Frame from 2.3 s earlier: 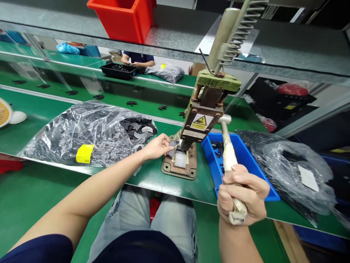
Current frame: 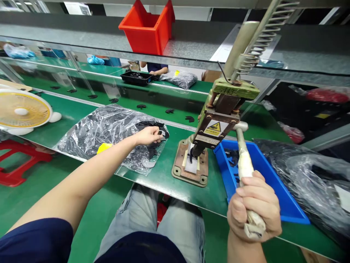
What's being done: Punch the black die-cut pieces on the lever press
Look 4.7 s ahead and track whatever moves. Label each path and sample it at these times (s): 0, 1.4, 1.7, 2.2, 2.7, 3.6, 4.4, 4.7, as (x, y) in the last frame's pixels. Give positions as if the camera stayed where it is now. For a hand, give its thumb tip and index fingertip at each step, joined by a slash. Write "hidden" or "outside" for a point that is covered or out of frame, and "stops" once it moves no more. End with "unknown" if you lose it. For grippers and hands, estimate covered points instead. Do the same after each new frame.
tape-wrapped press lever: (246, 165) (245, 166) (245, 167) (326, 124) (322, 130) stops
black and grey curved die-cut piece: (191, 155) (191, 155) (191, 155) (189, 154) (178, 166) (174, 173) (244, 152) hidden
black and grey curved die-cut piece: (162, 134) (186, 149) (186, 150) (185, 153) (178, 160) (178, 171) (240, 151) hidden
left hand: (164, 137)/(155, 136) (189, 155)/(185, 153) (189, 156)/(183, 153) (191, 154)/(184, 153) (182, 163)/(176, 164) (180, 167)/(169, 173) (175, 177)/(171, 182) (175, 179)/(170, 183)
right hand: (232, 195)/(239, 203) (236, 198)/(239, 204) (237, 199)/(239, 204) (337, 160)/outside (184, 171)/(187, 166) (182, 177)/(180, 172) (248, 149)/(245, 148) (272, 134)/(277, 131)

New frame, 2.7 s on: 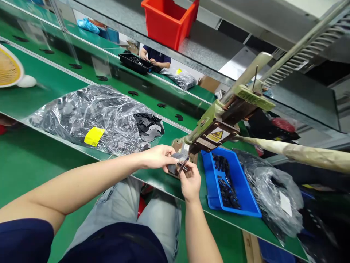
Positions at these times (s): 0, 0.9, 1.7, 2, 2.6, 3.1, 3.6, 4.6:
black and grey curved die-cut piece: (183, 164) (180, 170) (234, 160) hidden hidden hidden hidden hidden
black and grey curved die-cut piece: (178, 158) (176, 168) (228, 158) hidden hidden hidden hidden hidden
small black plastic strip: hidden hidden hidden hidden hidden (229, 184) (186, 181) (177, 185)
left hand: (183, 162)/(175, 161) (179, 165)/(168, 169) (169, 173)/(164, 176) (168, 174)/(163, 177) (167, 177)/(163, 179) (167, 175)/(164, 176) (180, 188)/(190, 180) (177, 188)/(174, 181)
right hand: (181, 168)/(183, 164) (179, 174)/(176, 169) (235, 158)/(232, 156) (253, 149)/(256, 147) (218, 196)/(220, 189) (228, 185)/(229, 186) (189, 186)/(187, 188) (181, 189)/(176, 177)

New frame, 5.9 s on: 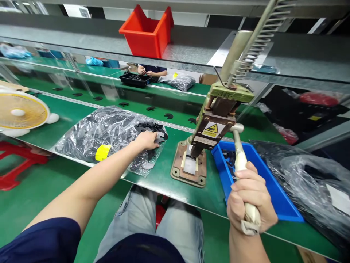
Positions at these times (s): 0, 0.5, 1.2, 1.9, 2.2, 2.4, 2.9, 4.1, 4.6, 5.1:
tape-wrapped press lever: (241, 162) (241, 162) (241, 164) (242, 163) (241, 162) (242, 161) (242, 162) (240, 162) (240, 162) (315, 132)
black and grey curved die-cut piece: (160, 135) (160, 134) (186, 157) (191, 156) (189, 157) stops
black and grey curved die-cut piece: hidden hidden hidden hidden (157, 136) (158, 136) (159, 136) (184, 150) (183, 153) (181, 156)
left hand: (160, 145)/(157, 140) (157, 137)/(157, 137) (191, 155)/(184, 154) (189, 160)/(190, 158) (157, 148)/(157, 144) (154, 150)/(154, 143) (163, 150)/(166, 147) (188, 155)/(184, 154) (188, 156)/(183, 154) (188, 157)/(180, 157)
right hand: (234, 191)/(234, 198) (232, 190)/(235, 198) (232, 191)/(234, 197) (232, 188)/(235, 195) (230, 187)/(235, 194) (231, 187)/(235, 194) (231, 189)/(235, 195) (232, 189)/(236, 197) (237, 188)/(240, 194) (252, 156)/(268, 140)

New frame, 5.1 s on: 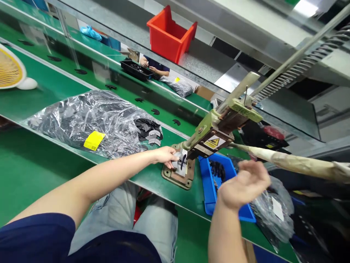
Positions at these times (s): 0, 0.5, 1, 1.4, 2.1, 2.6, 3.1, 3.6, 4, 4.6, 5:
black and grey curved die-cut piece: (183, 161) (180, 176) (174, 177) (175, 183) (183, 187) (196, 188) hidden hidden hidden hidden hidden
black and grey curved die-cut piece: (177, 159) (173, 172) (173, 174) (173, 182) (182, 186) (196, 187) hidden hidden hidden hidden hidden
small black plastic strip: hidden hidden hidden hidden hidden hidden hidden hidden hidden (221, 191) (230, 186)
left hand: (183, 161)/(175, 159) (181, 173)/(172, 172) (178, 171)/(171, 169) (181, 176)/(168, 178) (190, 182)/(182, 180) (170, 178)/(163, 182) (166, 181)/(159, 184) (164, 185)/(158, 187) (165, 185)/(158, 186) (165, 184)/(158, 186) (170, 180)/(164, 183)
right hand: (242, 170)/(254, 160) (175, 175)/(175, 175) (177, 180)/(175, 176) (179, 186)/(175, 182) (186, 192)/(185, 187) (205, 186)/(201, 184) unknown

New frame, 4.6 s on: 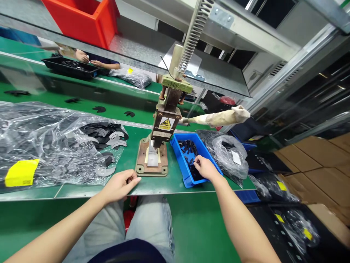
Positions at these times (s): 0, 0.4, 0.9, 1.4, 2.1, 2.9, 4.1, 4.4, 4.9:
tape-wrapped press lever: (218, 118) (218, 118) (218, 118) (218, 118) (218, 117) (187, 145) stops
small black plastic strip: (194, 162) (196, 155) (151, 179) (151, 179) (151, 150) hidden hidden hidden hidden
black and grey curved die-cut piece: hidden hidden hidden hidden hidden (119, 133) (147, 148) (150, 148) (150, 150)
left hand: (139, 178)/(133, 183) (140, 174)/(136, 178) (148, 183)/(152, 178) (150, 181)/(149, 181) (149, 150)/(150, 151) (118, 145)/(124, 137) (151, 148)/(147, 145) (154, 147)/(147, 148) (153, 149)/(150, 149)
right hand: (195, 163)/(194, 163) (194, 157)/(195, 154) (157, 181)/(155, 177) (155, 180)/(151, 177) (215, 119)/(216, 104) (183, 166)/(185, 171) stops

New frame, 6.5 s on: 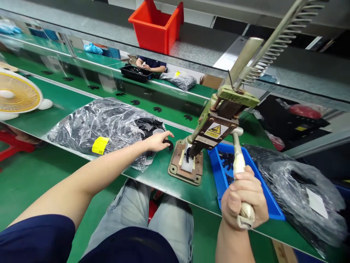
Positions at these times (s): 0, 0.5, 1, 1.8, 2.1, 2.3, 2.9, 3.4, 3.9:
tape-wrapped press lever: (239, 164) (239, 164) (238, 163) (238, 163) (238, 164) (238, 163) (238, 162) (237, 162) (296, 135)
black and grey curved die-cut piece: (159, 132) (173, 145) (178, 153) (183, 152) (182, 154) (184, 151) (183, 152) (181, 153) (178, 154)
black crescent die-cut piece: (170, 145) (164, 141) (159, 137) stops
left hand: (168, 145)/(171, 140) (175, 146)/(172, 144) (185, 150)/(179, 151) (189, 152)/(184, 151) (187, 153)/(183, 153) (187, 152)/(184, 152) (186, 152)/(183, 152) (187, 154)/(182, 152) (185, 151)/(178, 152)
right hand: (230, 189)/(233, 197) (231, 190)/(233, 198) (231, 190)/(233, 198) (232, 190)/(234, 198) (232, 190)/(234, 199) (230, 190)/(234, 198) (230, 190)/(234, 197) (232, 190)/(234, 197) (289, 157)/(306, 139)

